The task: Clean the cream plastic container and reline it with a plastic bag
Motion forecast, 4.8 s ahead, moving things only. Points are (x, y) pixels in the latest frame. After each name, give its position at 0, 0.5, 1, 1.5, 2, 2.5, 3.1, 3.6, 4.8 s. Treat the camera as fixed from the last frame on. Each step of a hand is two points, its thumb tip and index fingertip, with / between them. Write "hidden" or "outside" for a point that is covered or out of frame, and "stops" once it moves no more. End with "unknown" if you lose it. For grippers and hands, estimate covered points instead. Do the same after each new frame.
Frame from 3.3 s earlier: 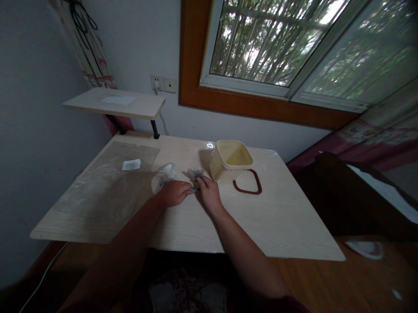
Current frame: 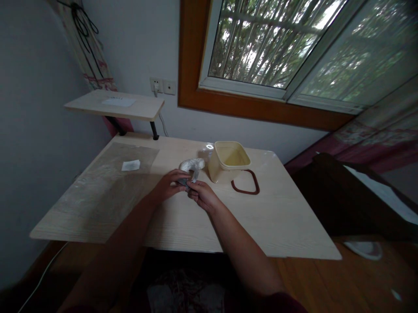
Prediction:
left hand: (186, 187)/(189, 177) (184, 184)/(185, 183) (185, 181)/(183, 180) (174, 172)/(178, 168) (189, 188)/(188, 184) (188, 186)/(187, 184) (186, 185)/(186, 185) (185, 187)/(186, 180) (188, 189)/(184, 186)

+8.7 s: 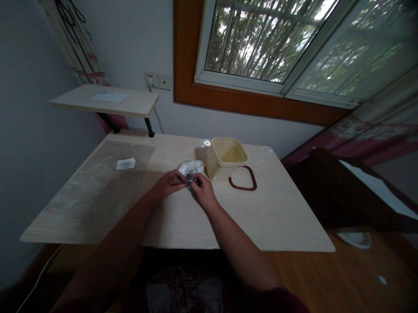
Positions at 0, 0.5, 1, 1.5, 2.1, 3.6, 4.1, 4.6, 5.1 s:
left hand: (186, 186)/(183, 182) (183, 180)/(178, 174) (185, 181)/(180, 177) (185, 185)/(182, 182) (184, 181)/(187, 179) (181, 179)/(180, 177) (183, 184)/(188, 179) (181, 179)/(181, 179) (185, 183)/(187, 176)

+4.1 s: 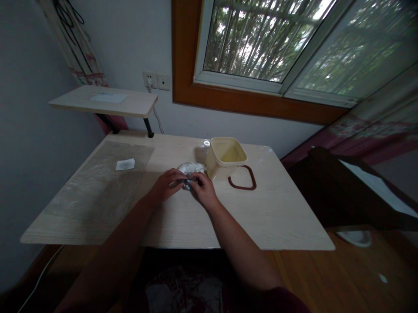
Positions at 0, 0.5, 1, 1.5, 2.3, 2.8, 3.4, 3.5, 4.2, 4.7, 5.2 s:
left hand: (183, 184)/(187, 179) (181, 180)/(181, 180) (184, 183)/(186, 176) (180, 176)/(180, 176) (167, 166)/(169, 169) (178, 172)/(178, 167) (182, 176)/(178, 179) (180, 175)/(179, 179) (173, 168)/(170, 179) (158, 164)/(157, 166) (176, 172)/(177, 173)
right hand: (190, 181)/(189, 179) (190, 182)/(188, 181) (191, 181)/(189, 179) (184, 184)/(185, 183) (188, 184)/(186, 184) (187, 184)/(185, 183) (181, 186)/(181, 182) (183, 185)/(182, 183) (186, 184)/(183, 186) (187, 182)/(186, 183) (182, 185)/(182, 184)

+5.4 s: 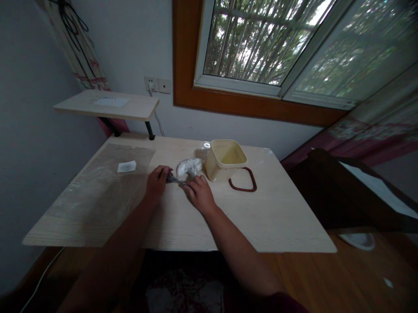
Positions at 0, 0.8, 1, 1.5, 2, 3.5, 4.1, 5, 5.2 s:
translucent gray plastic bag of crumpled tissues: (188, 169) (190, 168) (190, 168) (189, 170) (186, 179) (175, 188) (175, 188) (182, 197) (182, 197)
left hand: (168, 168)/(172, 171) (178, 185)/(186, 177) (182, 184)/(187, 181) (182, 188)/(174, 193) (172, 177)/(170, 187) (158, 163)/(157, 172) (165, 169)/(164, 168) (187, 186)/(181, 193) (187, 186)/(181, 193)
right hand: (184, 187)/(183, 185) (186, 185)/(185, 186) (186, 185)/(185, 186) (186, 187)/(184, 187) (181, 193)/(184, 188) (176, 200)/(179, 197) (177, 195)/(180, 195) (180, 196)/(179, 194) (181, 195)/(178, 193)

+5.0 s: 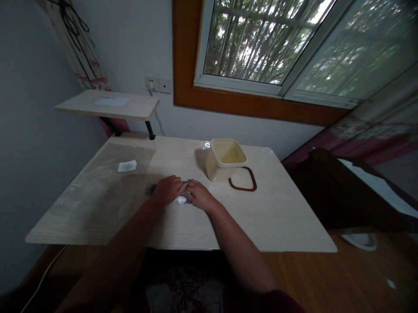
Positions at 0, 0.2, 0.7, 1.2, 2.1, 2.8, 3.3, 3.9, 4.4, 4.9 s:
translucent gray plastic bag of crumpled tissues: (182, 197) (182, 196) (183, 191) (184, 191) (185, 192) (188, 186) (204, 182) (206, 182) (204, 182) (207, 185)
left hand: (187, 186)/(181, 192) (187, 185)/(181, 192) (185, 184)/(178, 190) (182, 186)/(176, 190) (182, 191)/(175, 192) (169, 179)/(171, 179) (174, 180)/(175, 184) (150, 163)/(154, 167) (171, 171)/(180, 170) (170, 171)/(181, 168)
right hand: (180, 195)/(178, 193) (181, 195)/(178, 192) (190, 187)/(183, 183) (181, 195)/(183, 185) (184, 193)/(185, 189) (193, 191)/(186, 181) (178, 191)/(179, 180) (185, 188)/(185, 186) (185, 187)/(186, 187) (174, 191)/(177, 179)

